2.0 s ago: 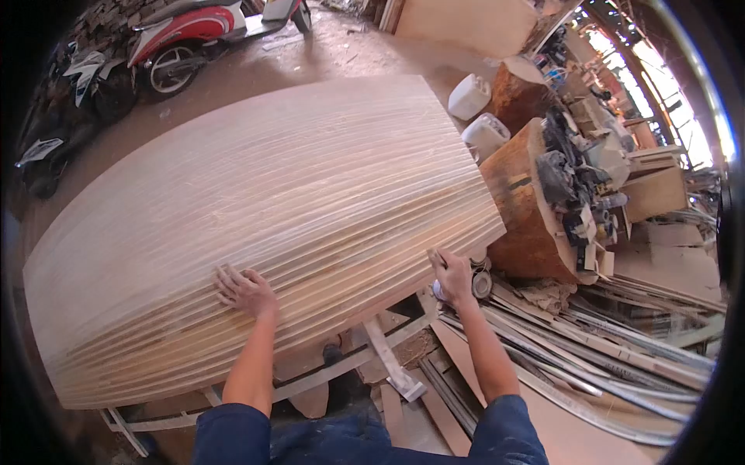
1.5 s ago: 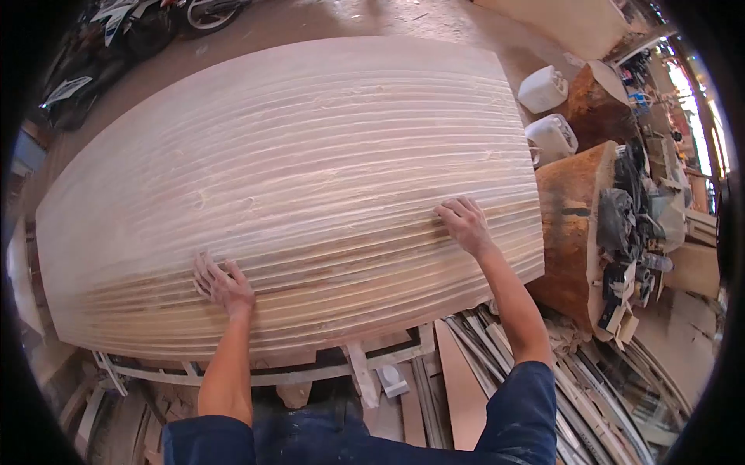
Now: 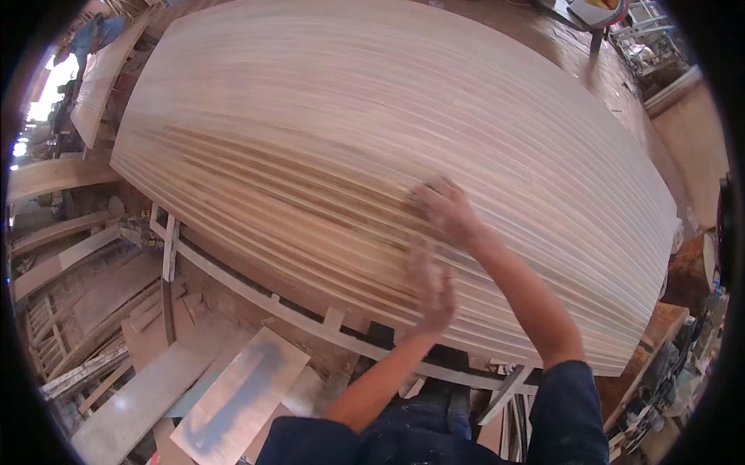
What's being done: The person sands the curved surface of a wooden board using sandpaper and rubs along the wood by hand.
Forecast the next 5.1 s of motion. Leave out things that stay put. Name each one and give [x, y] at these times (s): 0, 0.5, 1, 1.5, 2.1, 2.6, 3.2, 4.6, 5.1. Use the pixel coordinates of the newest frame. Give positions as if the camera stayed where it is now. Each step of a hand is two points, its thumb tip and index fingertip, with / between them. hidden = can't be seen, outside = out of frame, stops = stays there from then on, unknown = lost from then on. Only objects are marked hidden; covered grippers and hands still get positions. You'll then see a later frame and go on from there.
small folded piece of sandpaper: [426, 192] [465, 209] [291, 140] [389, 174] [481, 207] [559, 253] [449, 198] [235, 131] [321, 152]
left hand: [450, 271]/[429, 242] [272, 173]/[254, 157] [275, 171]/[257, 154] [277, 168]/[261, 153] [276, 171]/[261, 156] [275, 170]/[261, 156] [277, 172]/[260, 157] [169, 139]/[163, 131] [171, 138]/[164, 130]
right hand: [423, 207]/[416, 193] [457, 220]/[456, 207] [293, 151]/[286, 143] [383, 181]/[377, 175] [470, 221]/[465, 210] [546, 259]/[542, 250] [444, 214]/[441, 201] [228, 141]/[228, 133] [307, 166]/[303, 155]

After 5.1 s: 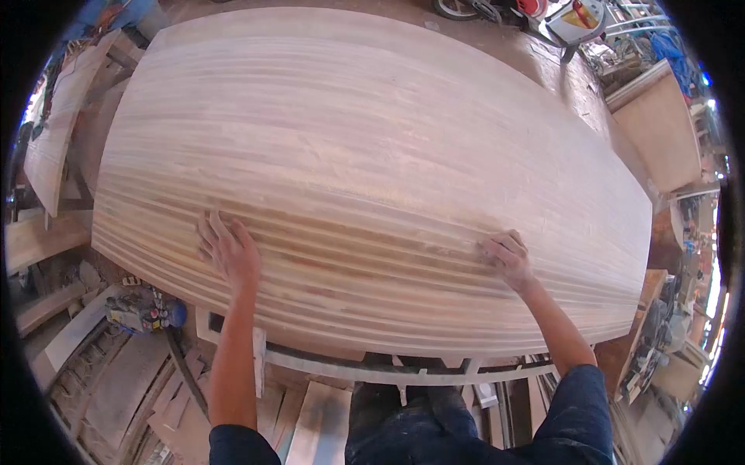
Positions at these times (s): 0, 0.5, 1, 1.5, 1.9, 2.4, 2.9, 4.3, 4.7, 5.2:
small folded piece of sandpaper: [494, 244] [488, 244] [454, 230] [445, 225] [441, 228] [445, 230] [446, 230] [445, 229] [435, 226] [438, 228]
right hand: [475, 255]/[468, 244] [479, 258]/[473, 244] [448, 240]/[439, 232] [429, 234]/[423, 231] [439, 237]/[431, 232] [439, 239]/[429, 233] [438, 235]/[429, 230] stops

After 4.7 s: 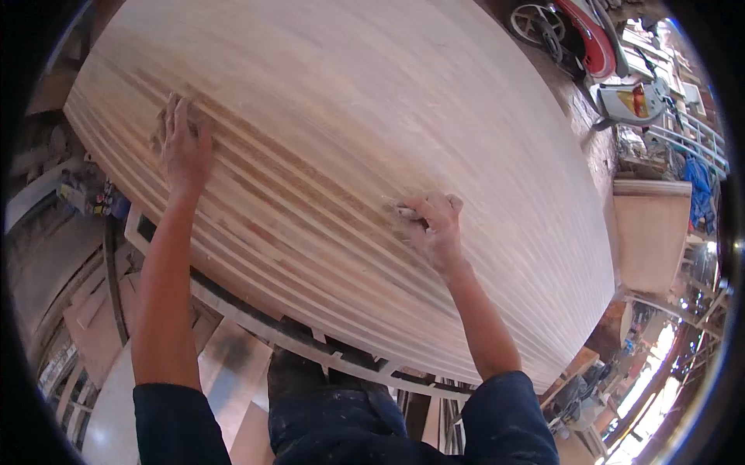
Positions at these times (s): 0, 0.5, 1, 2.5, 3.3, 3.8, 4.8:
small folded piece of sandpaper: [414, 213] [416, 216] [421, 225] [428, 235] [282, 122] [484, 276] [540, 325]
left hand: [200, 117]/[184, 95] [202, 117]/[186, 96] [201, 117]/[185, 95] [204, 117]/[188, 95] [202, 116]/[185, 95] [214, 126]/[203, 101] [408, 243]/[409, 220]
right hand: [415, 222]/[403, 209] [418, 224]/[406, 210] [414, 230]/[406, 216] [425, 247]/[414, 226] [276, 140]/[273, 122] [477, 285]/[475, 274] [538, 330]/[542, 325]

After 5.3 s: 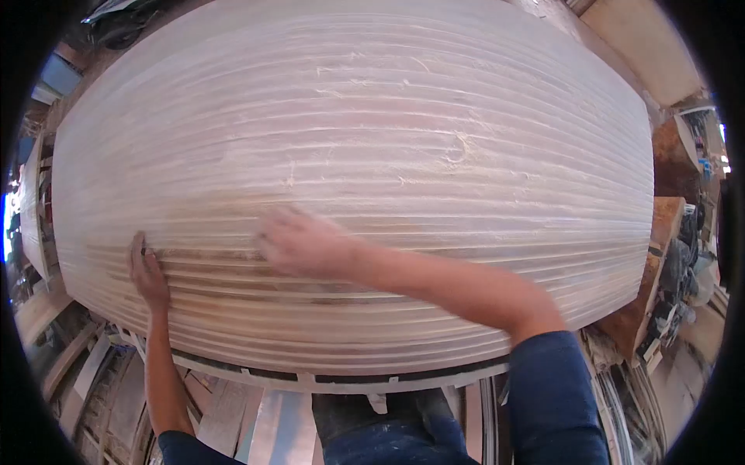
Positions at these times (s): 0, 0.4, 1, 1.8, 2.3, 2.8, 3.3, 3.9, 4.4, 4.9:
small folded piece of sandpaper: [461, 235] [444, 240] [478, 232] [105, 232] [105, 228] [90, 226] [136, 225] [103, 229] [85, 226] [82, 227]
left hand: [146, 250]/[140, 234] [147, 248]/[143, 234] [147, 247]/[142, 233] [104, 285]/[104, 273] [82, 270]/[80, 264] [82, 266]/[77, 260] [82, 265]/[77, 260] [78, 263]/[74, 260] [79, 263]/[74, 261] [67, 253]/[63, 250]
right hand: [283, 256]/[266, 244] [446, 249]/[428, 239] [481, 244]/[475, 237] [108, 236]/[102, 233] [107, 240]/[103, 234] [96, 237]/[96, 229] [140, 243]/[132, 235] [107, 236]/[100, 234] [89, 237]/[86, 231] [86, 240]/[83, 233]

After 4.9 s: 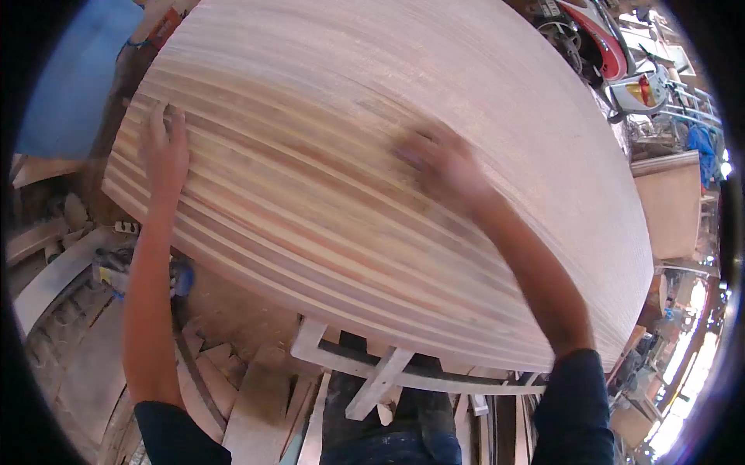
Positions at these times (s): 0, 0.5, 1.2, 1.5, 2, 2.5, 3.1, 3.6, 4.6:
small folded piece of sandpaper: [421, 142] [453, 177] [321, 110] [502, 215] [329, 105] [158, 57] [188, 63] [148, 56] [172, 55]
left hand: [181, 112]/[167, 97] [177, 102]/[157, 86] [176, 99]/[158, 83] [175, 102]/[158, 87] [177, 103]/[158, 88] [170, 98]/[150, 82] stops
right hand: [409, 172]/[401, 149] [442, 194]/[433, 172] [324, 139]/[310, 111] [493, 230]/[483, 207] [327, 123]/[308, 104] [168, 62]/[159, 56] [179, 66]/[177, 62] [155, 63]/[148, 57] [165, 60]/[159, 59]

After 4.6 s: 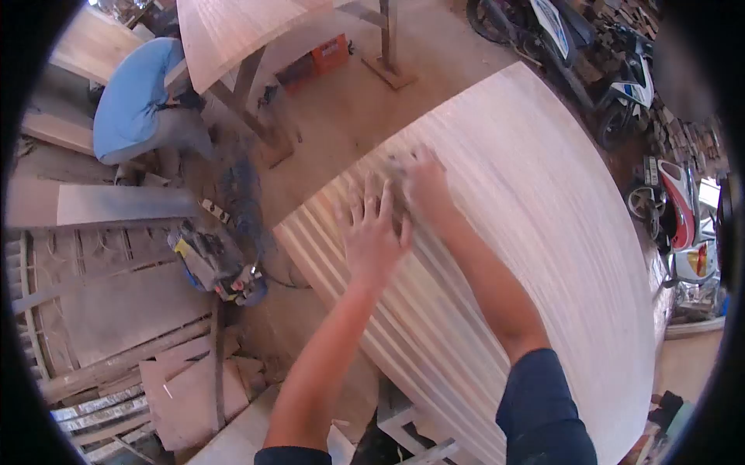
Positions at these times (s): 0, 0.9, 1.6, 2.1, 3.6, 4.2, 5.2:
small folded piece of sandpaper: [407, 162] [462, 232] [405, 165] [409, 167] [449, 216] [541, 359] [558, 458]
right hand: [398, 161]/[392, 153] [460, 243]/[452, 221] [410, 191]/[405, 174] [412, 187]/[405, 169] [436, 224]/[431, 205] [539, 366]/[539, 353] [562, 454]/[560, 450]

